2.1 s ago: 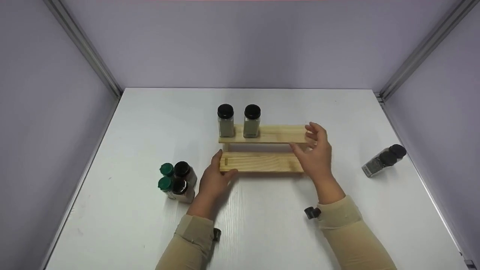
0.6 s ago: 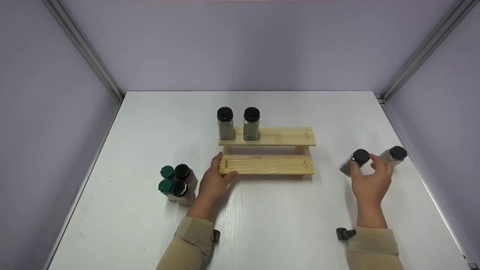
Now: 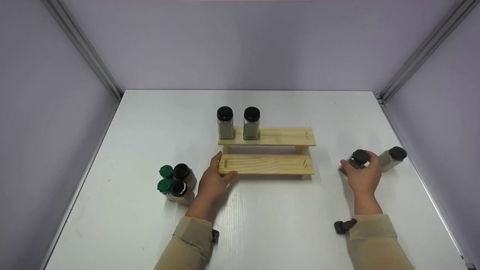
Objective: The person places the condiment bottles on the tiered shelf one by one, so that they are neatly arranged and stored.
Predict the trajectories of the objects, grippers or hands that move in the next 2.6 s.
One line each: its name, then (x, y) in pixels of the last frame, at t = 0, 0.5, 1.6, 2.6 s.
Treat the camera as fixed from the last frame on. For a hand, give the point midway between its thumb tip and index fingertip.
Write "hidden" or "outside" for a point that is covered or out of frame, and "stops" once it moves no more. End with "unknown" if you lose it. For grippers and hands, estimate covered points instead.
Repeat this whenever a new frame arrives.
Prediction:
black-capped bottle of dark herbs: (355, 161) (353, 160) (311, 122) (280, 123)
right hand: (354, 156) (354, 152) (311, 118) (279, 117)

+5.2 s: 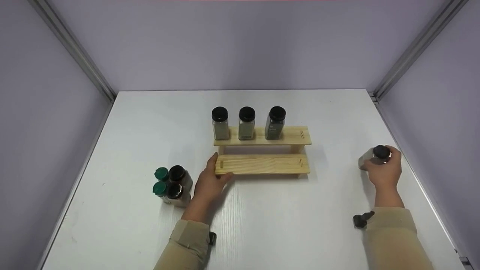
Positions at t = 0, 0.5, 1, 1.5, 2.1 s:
black-capped bottle of gray spice: (374, 157) (360, 156) (338, 138) (317, 126) (305, 123)
right hand: (377, 153) (363, 151) (340, 132) (319, 120) (306, 117)

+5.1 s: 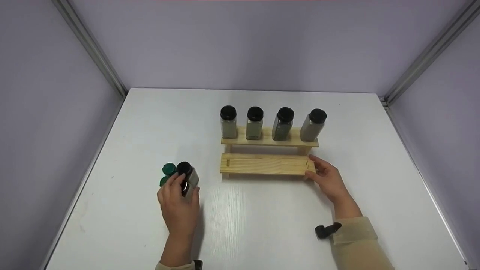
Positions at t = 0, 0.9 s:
brown spice bottle with glossy dark cap: (187, 190) (201, 192)
left hand: (188, 182) (200, 186)

